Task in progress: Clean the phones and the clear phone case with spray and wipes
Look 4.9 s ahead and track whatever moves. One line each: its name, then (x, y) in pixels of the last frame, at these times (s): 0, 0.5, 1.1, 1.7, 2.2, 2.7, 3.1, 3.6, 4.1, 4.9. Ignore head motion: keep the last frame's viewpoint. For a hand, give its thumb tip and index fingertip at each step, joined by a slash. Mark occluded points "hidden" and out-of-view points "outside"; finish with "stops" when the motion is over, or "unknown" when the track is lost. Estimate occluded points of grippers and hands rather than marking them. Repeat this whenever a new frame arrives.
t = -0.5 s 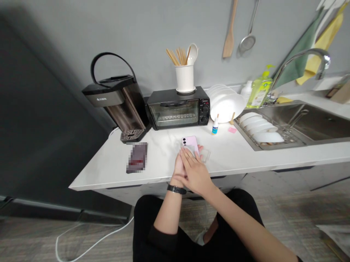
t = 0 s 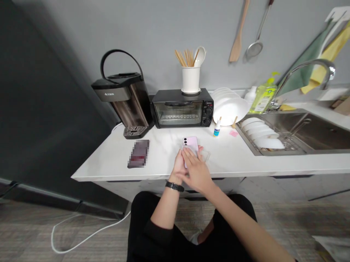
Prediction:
thin white wipe: (190, 152) (194, 152) (192, 158) (197, 158) (194, 157) (198, 155) (192, 152) (190, 152) (189, 150) (198, 152)
right hand: (178, 171)/(184, 150) (180, 170)/(183, 150) (180, 181)/(184, 158) (185, 175)/(188, 155) (186, 174)/(186, 157) (183, 174)/(188, 154) (180, 173)/(184, 152) (178, 173)/(183, 150) (178, 169)/(183, 149) (186, 171)/(190, 151)

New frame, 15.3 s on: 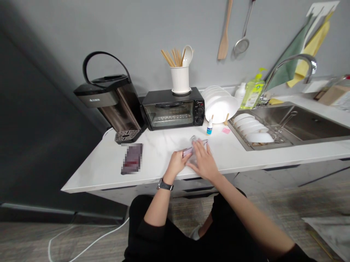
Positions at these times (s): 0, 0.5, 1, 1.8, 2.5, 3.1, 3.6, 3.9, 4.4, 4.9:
thin white wipe: (196, 143) (185, 155) (183, 154) (185, 153) (181, 152) (183, 154) (195, 149) (180, 155) (194, 147) (198, 146)
right hand: (187, 164)/(192, 143) (184, 169)/(186, 147) (186, 164)/(187, 145) (186, 164)/(186, 146) (179, 163)/(181, 150) (182, 160)/(183, 148) (185, 157)/(189, 143) (180, 169)/(180, 150) (187, 158)/(190, 144) (186, 156)/(192, 143)

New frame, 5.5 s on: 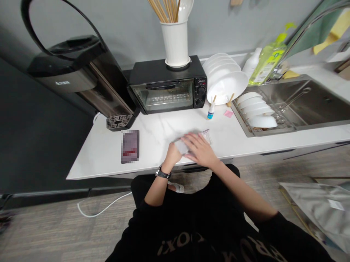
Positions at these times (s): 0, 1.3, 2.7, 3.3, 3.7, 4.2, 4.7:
pink smartphone: (197, 135) (194, 137) (192, 135) (190, 135) (187, 138) (189, 135) (194, 132)
thin white wipe: (183, 145) (181, 143) (206, 130) (192, 130) (183, 138) (189, 132) (195, 131)
left hand: (186, 145)/(190, 143) (186, 145)/(189, 144) (191, 136)/(187, 127) (189, 140)/(188, 139) (188, 141)/(188, 143) (187, 142)/(188, 144) (189, 142)/(189, 139)
right hand: (186, 154)/(185, 138) (181, 149)/(178, 142) (218, 129)/(209, 129) (190, 127)/(188, 126) (186, 133)/(184, 133) (183, 137)/(178, 137) (194, 128)/(196, 123)

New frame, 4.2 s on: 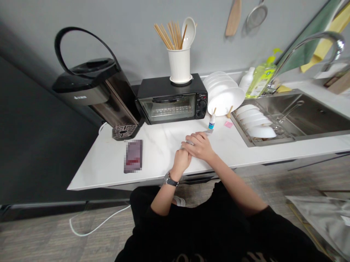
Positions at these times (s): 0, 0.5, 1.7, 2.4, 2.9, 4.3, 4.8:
pink smartphone: (191, 144) (196, 142) (197, 143) (194, 146) (193, 150) stops
thin white wipe: (192, 142) (197, 141) (194, 140) (184, 153) (201, 149) (196, 147) (201, 147)
right hand: (185, 146)/(181, 146) (197, 138)/(198, 133) (208, 134)/(197, 141) (188, 149)/(189, 147) (207, 143)/(203, 139) (192, 156)/(195, 139) (190, 157)/(200, 138)

